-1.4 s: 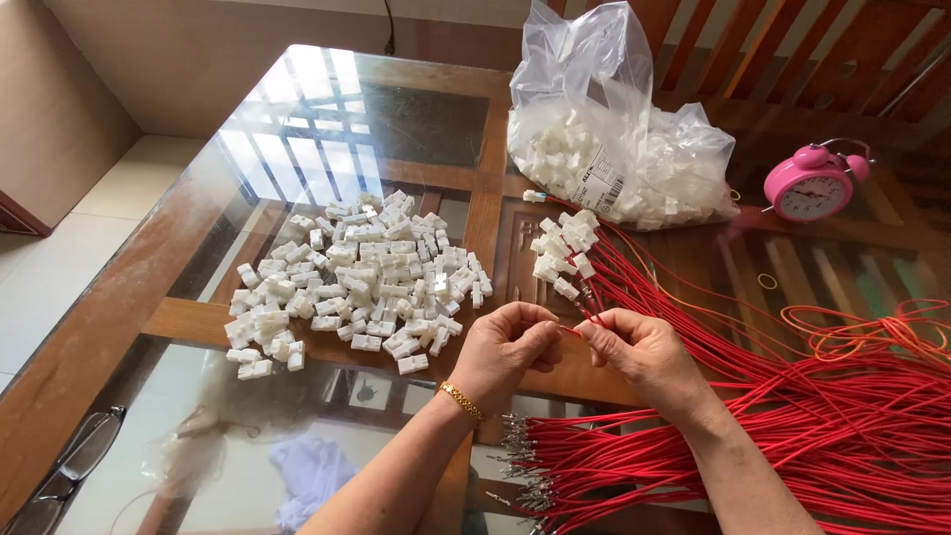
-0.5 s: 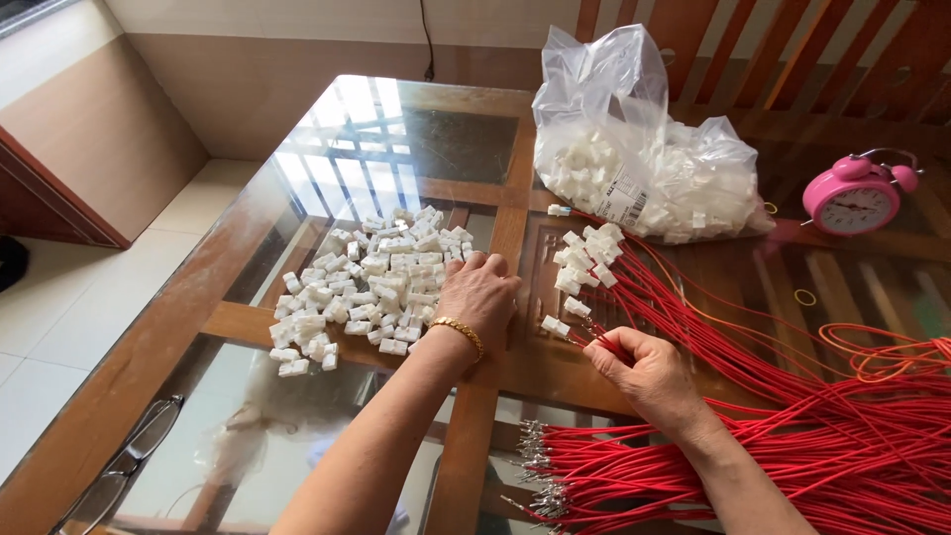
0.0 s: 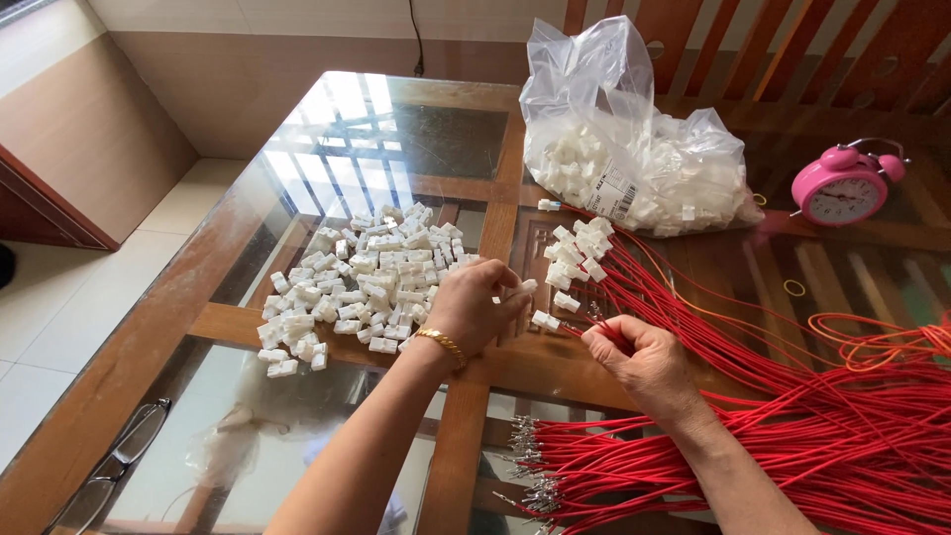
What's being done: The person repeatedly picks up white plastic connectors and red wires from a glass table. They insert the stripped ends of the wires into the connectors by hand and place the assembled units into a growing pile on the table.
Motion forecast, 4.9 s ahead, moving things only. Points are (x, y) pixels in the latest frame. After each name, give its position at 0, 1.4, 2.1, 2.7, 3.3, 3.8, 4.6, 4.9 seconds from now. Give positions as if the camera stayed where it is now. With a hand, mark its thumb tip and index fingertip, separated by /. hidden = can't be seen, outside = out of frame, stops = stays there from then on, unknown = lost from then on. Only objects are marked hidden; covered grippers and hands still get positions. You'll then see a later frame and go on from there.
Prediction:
white plastic connector: (545, 320) (562, 302) stops
white plastic connector: (525, 287) (553, 322) (563, 326) (566, 331) stops
left hand: (525, 301)/(514, 287) (545, 315)/(546, 306) (558, 323)/(558, 313) (562, 324)/(560, 317) (563, 326)/(561, 320) (564, 326)/(560, 319) (566, 331)/(563, 319) (569, 334)/(565, 319)
right hand: (587, 339)/(587, 340) (600, 351)/(602, 353) (594, 342)/(594, 343) (594, 351)/(595, 347) stops

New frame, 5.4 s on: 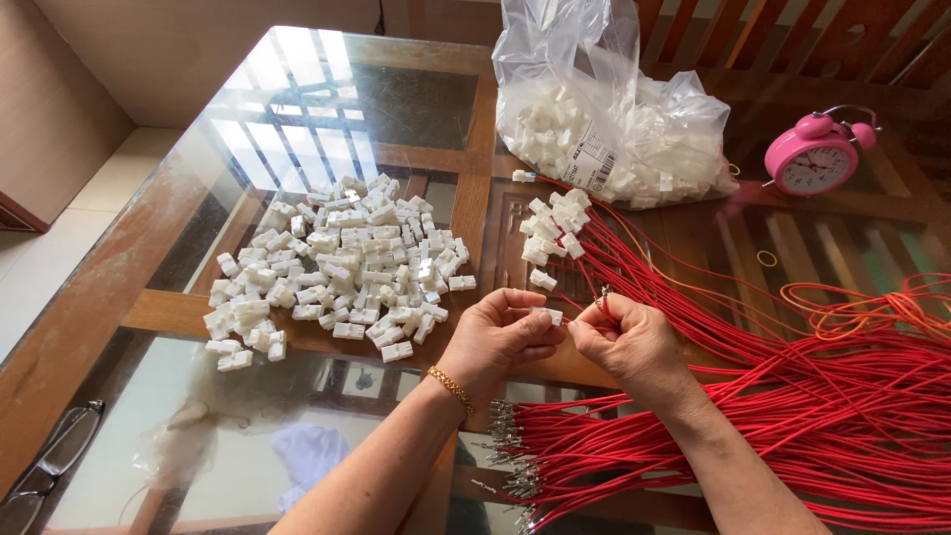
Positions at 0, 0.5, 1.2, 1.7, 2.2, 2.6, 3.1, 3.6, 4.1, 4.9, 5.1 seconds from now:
bunch of red wires: (603, 308) (595, 306) (639, 273) (580, 306) (570, 308) (574, 306) (600, 304) (581, 306) (610, 300) (619, 309) (624, 311)
white plastic connector: (550, 315) (548, 312) (523, 299) (521, 299) (526, 301) (528, 302) (532, 296) (535, 290) (539, 283) stops
white plastic connector: (461, 282) (461, 282) (461, 282) (478, 279) (496, 276) hidden hidden hidden (530, 303) (538, 301) (545, 304)
left hand: (551, 315)/(546, 303) (549, 315)/(545, 299) (529, 309)/(523, 290) (479, 300)/(478, 274) (512, 278)/(508, 257) (525, 279)/(534, 285) (539, 299)/(544, 303) (546, 307)/(551, 310) (522, 292)/(535, 278) (545, 309)/(550, 279) (545, 309)/(544, 281)
right hand: (576, 332)/(576, 332) (569, 328)/(569, 329) (613, 278)/(600, 274) (569, 313)/(562, 317) (560, 319)/(564, 314) (568, 314)/(574, 308) (570, 309)/(572, 294) (572, 314)/(574, 306) (582, 313)/(583, 318) (588, 318)/(589, 318) (592, 319)/(593, 318)

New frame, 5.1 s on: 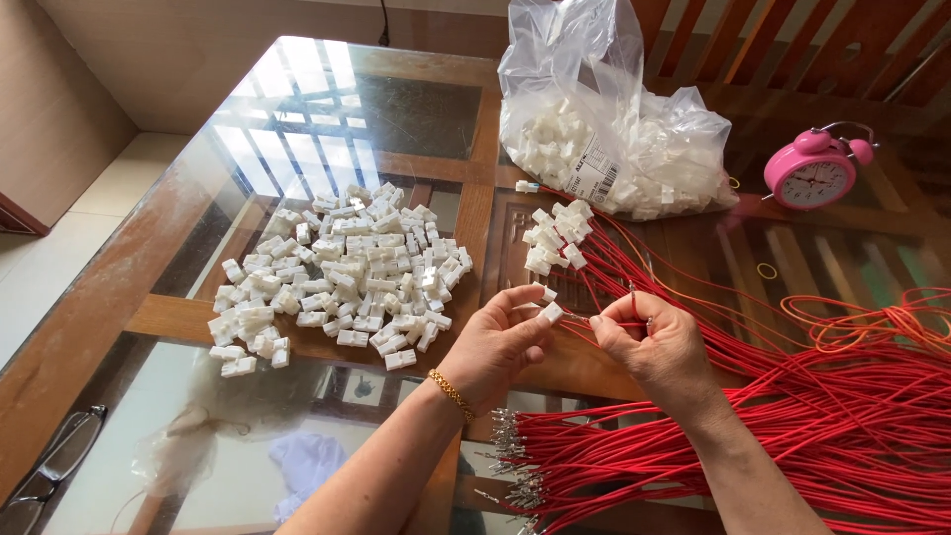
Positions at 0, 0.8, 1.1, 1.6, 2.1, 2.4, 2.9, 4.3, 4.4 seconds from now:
bunch of red wires: (627, 321) (623, 325) (619, 328) (615, 327) (615, 327) (618, 329) (619, 329) (613, 329) (610, 331)
left hand: (549, 318)/(547, 291) (543, 313)/(552, 302) (547, 315)/(553, 309) stops
right hand: (595, 328)/(596, 327) (590, 332)/(593, 335) (593, 335)/(592, 338) (582, 341)/(584, 344) (583, 339)/(585, 339) (582, 339)/(582, 339) (587, 333)/(591, 336) (585, 334)/(581, 335) (580, 335)/(578, 337)

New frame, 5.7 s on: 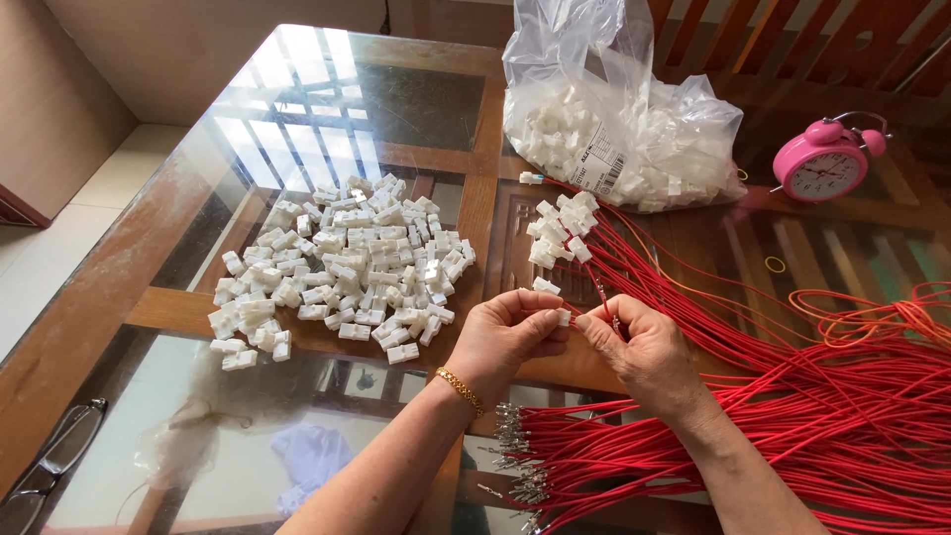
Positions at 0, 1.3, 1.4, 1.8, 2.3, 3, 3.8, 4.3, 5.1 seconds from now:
bunch of red wires: (612, 321) (583, 312) (582, 311) (588, 311) (581, 314) (589, 289) (595, 305) (594, 313) (595, 323)
white plastic connector: (562, 317) (515, 306) (513, 305) (515, 306) (514, 305) (546, 279) stops
right hand: (582, 322)/(584, 330) (574, 317)/(563, 322) (575, 318)/(564, 318) (579, 315)/(569, 317) (570, 326)/(562, 321) (585, 299)/(575, 295) (591, 310)/(593, 308) (589, 321)/(591, 316) (580, 331)/(582, 323)

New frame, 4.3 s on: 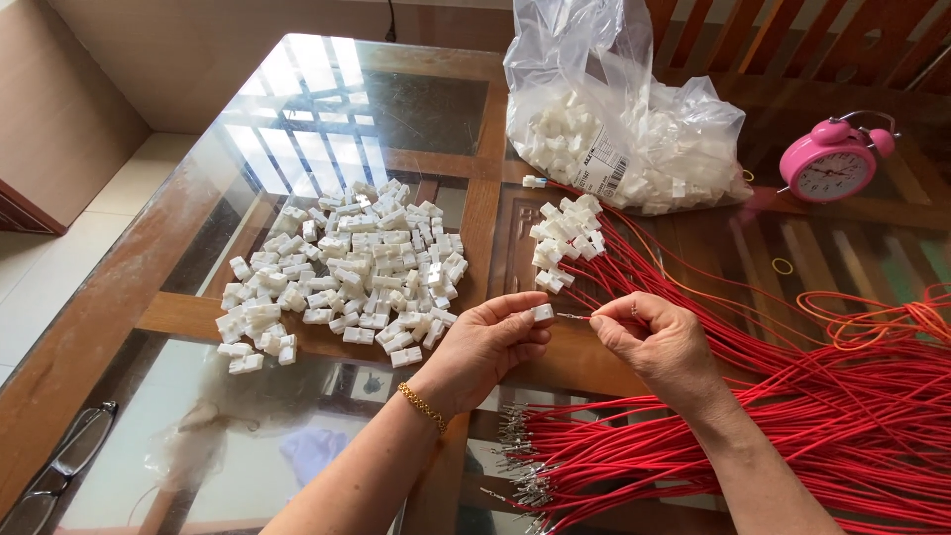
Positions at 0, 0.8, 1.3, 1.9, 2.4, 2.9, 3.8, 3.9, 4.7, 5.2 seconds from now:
white plastic connector: (541, 312) (551, 320) (552, 321) stops
left hand: (529, 314)/(544, 297) (539, 320)/(551, 305) (541, 321)/(551, 303) (542, 320)/(553, 306) (541, 319)/(552, 306) (541, 320)/(550, 305) (549, 319)/(555, 308) stops
right hand: (592, 325)/(594, 319) (584, 334)/(585, 326) (583, 333)/(583, 327) (584, 333)/(583, 327) (580, 337)/(582, 328) (578, 336)/(581, 327) (572, 336)/(574, 322) stops

